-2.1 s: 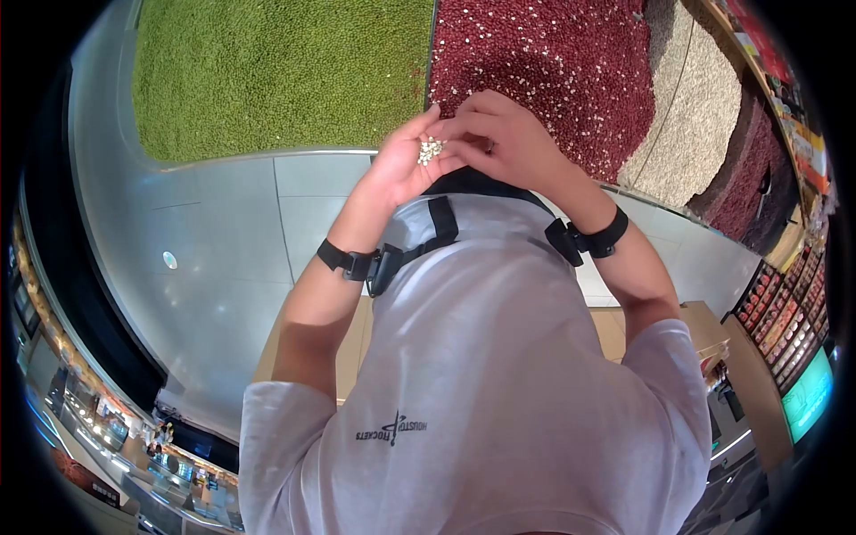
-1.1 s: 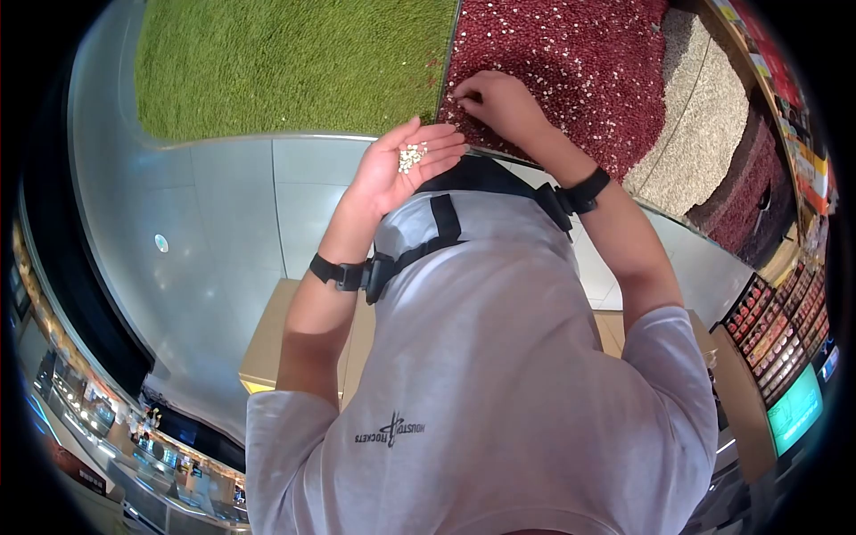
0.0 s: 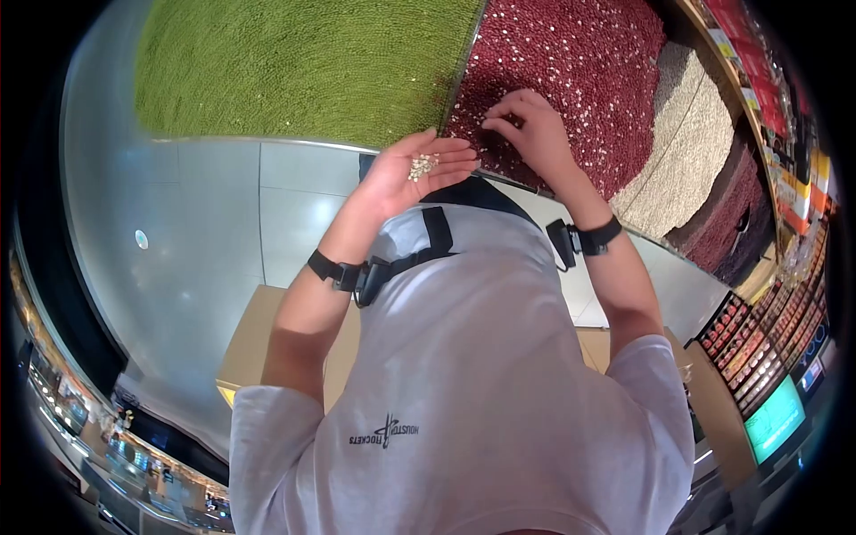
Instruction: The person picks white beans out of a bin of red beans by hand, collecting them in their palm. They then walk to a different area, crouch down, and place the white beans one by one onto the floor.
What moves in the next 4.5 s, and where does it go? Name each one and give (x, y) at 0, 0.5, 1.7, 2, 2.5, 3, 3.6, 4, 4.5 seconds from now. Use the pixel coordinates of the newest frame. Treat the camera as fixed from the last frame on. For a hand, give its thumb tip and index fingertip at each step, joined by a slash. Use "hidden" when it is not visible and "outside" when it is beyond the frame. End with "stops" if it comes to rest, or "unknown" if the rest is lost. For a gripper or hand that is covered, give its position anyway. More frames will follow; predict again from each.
handful of white beans: (423, 167) (441, 167) (392, 180) (406, 151) (433, 122) (468, 111) (411, 116) (375, 125) (391, 119)
left hand: (431, 125)/(464, 140) (455, 127)/(484, 148) (395, 122)/(436, 148) (429, 97)/(461, 131) (467, 80)/(494, 118) (499, 76)/(518, 108) (439, 77)/(464, 103) (401, 85)/(429, 110) (419, 83)/(446, 111)
right hand: (493, 120)/(495, 112) (518, 119)/(516, 106) (516, 110)/(510, 99) (563, 102)/(546, 102) (557, 116)/(541, 113) (578, 131)/(573, 119) (524, 131)/(527, 124) stops

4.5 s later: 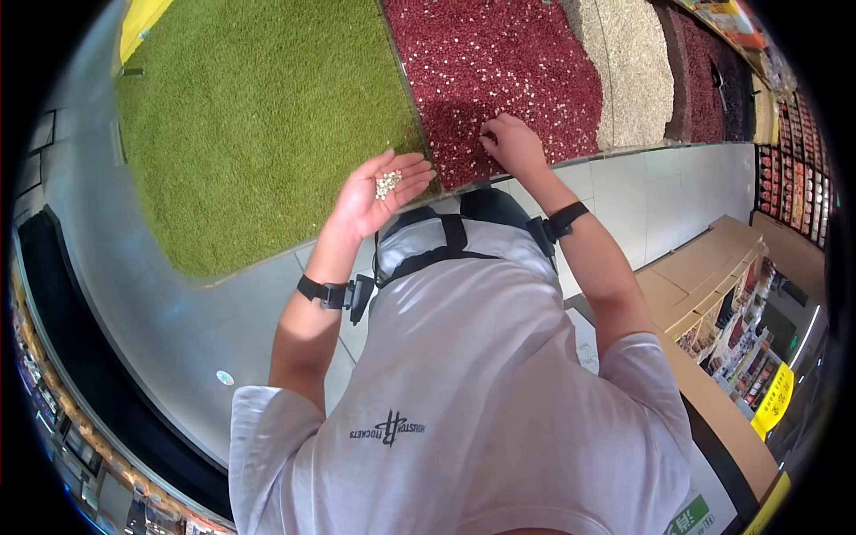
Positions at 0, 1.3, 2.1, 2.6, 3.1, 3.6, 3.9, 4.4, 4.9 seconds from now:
handful of white beans: (387, 183) (409, 176) (399, 183) (400, 186) (433, 166) (407, 179) (404, 187) (402, 187) (434, 174)
left hand: (390, 147)/(421, 155) (409, 140)/(441, 148) (400, 147)/(431, 156) (401, 149)/(431, 159) (434, 131)/(464, 142) (407, 142)/(438, 151) (404, 150)/(437, 159) (403, 151)/(436, 161) (438, 136)/(468, 151)
right hand: (486, 136)/(488, 129) (480, 165)/(484, 160) (475, 167)/(475, 162) (478, 163)/(476, 160) (471, 153)/(461, 145) (461, 169)/(457, 162) (459, 170)/(456, 165) (464, 172)/(462, 165) (473, 163)/(463, 154)

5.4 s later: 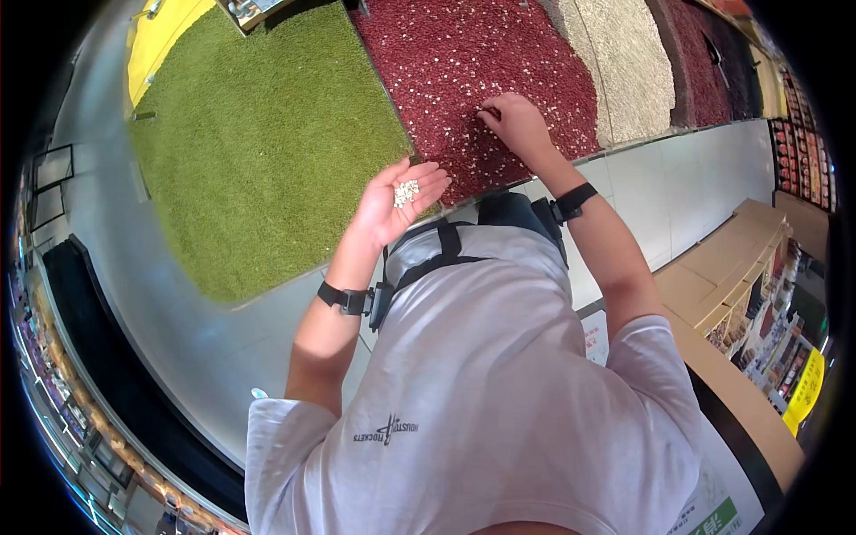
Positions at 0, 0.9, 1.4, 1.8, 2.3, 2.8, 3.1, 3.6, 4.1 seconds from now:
handful of white beans: (405, 193) (427, 182) (417, 191) (411, 194) (437, 179) (446, 184) (451, 188) (462, 170) (434, 189)
left hand: (405, 157)/(436, 163) (428, 146)/(458, 155) (418, 156)/(447, 163) (409, 158)/(439, 165) (435, 140)/(470, 150) (430, 145)/(465, 147) (432, 153)/(464, 148) (444, 136)/(475, 133) (418, 158)/(448, 153)
right hand: (486, 111)/(489, 104) (455, 165)/(452, 159) (476, 117)/(481, 111) (477, 114)/(480, 111) (478, 110)/(477, 101) (471, 93)/(472, 87) (471, 94)/(470, 88) (490, 131)/(478, 122) (464, 109)/(463, 98)

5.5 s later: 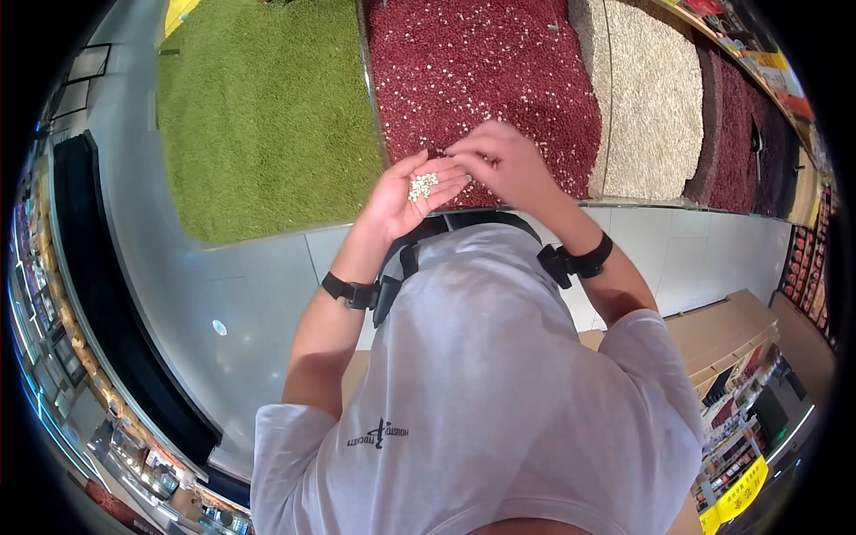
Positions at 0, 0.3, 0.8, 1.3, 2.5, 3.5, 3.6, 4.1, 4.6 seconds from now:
handful of white beans: (423, 186) (414, 194) (418, 198) (443, 184) hidden (448, 184) (442, 186) (428, 196) (421, 199)
left hand: (421, 147)/(454, 158) (412, 157)/(440, 167) (415, 161)/(446, 170) (443, 148)/(475, 161) unknown
right hand: (463, 156)/(458, 148) (517, 143)/(521, 138) (503, 143)/(506, 137) (480, 166)/(474, 157) (501, 167)/(502, 163) (490, 160)/(482, 152) (504, 155)/(497, 146) (495, 173)/(495, 169) (485, 167)/(483, 160)

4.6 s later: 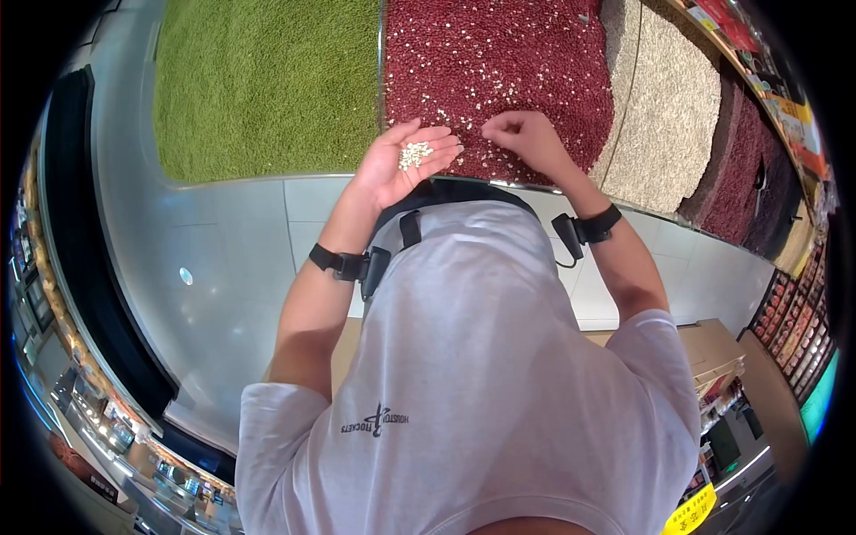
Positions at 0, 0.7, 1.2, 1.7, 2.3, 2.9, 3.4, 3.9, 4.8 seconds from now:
handful of white beans: (415, 155) (419, 142) (418, 139) (421, 139) (414, 144) (388, 149) (388, 146) (366, 155) (373, 237)
left hand: (414, 116)/(447, 130) (422, 104)/(451, 116) (420, 103)/(450, 114) (424, 102)/(456, 114) (414, 107)/(448, 120) (386, 114)/(419, 120) (386, 111)/(419, 116) (358, 123)/(389, 122) (366, 205)/(384, 211)
right hand: (488, 135)/(487, 128) (503, 95)/(494, 94) (510, 86)/(503, 83) (501, 96)/(499, 89) (519, 92)/(497, 84) (554, 144)/(542, 141) (519, 137)/(506, 129) (509, 120)/(507, 126) (609, 199)/(600, 188)

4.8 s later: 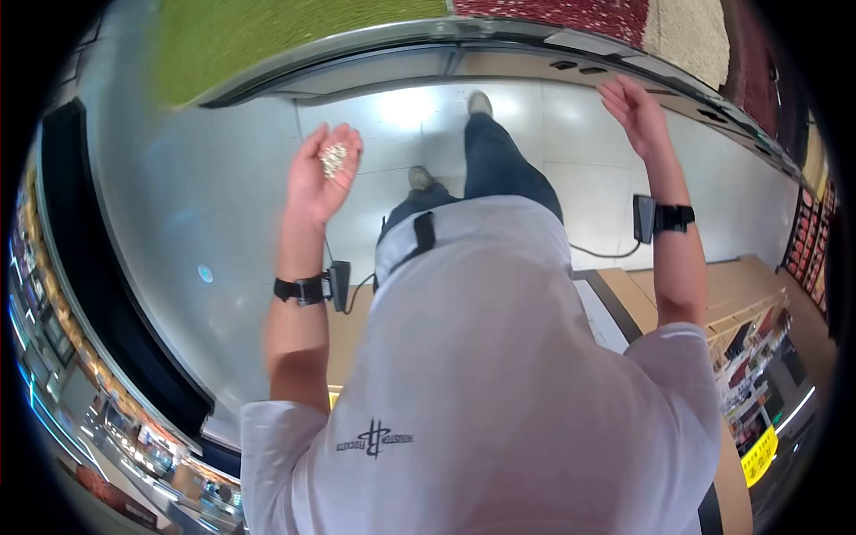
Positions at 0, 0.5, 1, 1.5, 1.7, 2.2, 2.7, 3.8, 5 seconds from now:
handful of white beans: (333, 160) hidden hidden hidden hidden hidden hidden (700, 12) hidden
left hand: (319, 123)/(341, 123) (345, 201)/(338, 232) (377, 179)/(359, 207) (481, 104)/(467, 123) (485, 96)/(472, 116) (429, 94)/(419, 114) (435, 78)/(426, 98) (705, 1)/(716, 11) (734, 25)/(731, 20)
right hand: (629, 80)/(614, 73) (621, 137)/(609, 124) (633, 199)/(628, 184) (608, 107)/(597, 93) (551, 70)/(528, 54) (503, 23)/(470, 1) outside (625, 10)/outside (599, 297)/(604, 281)

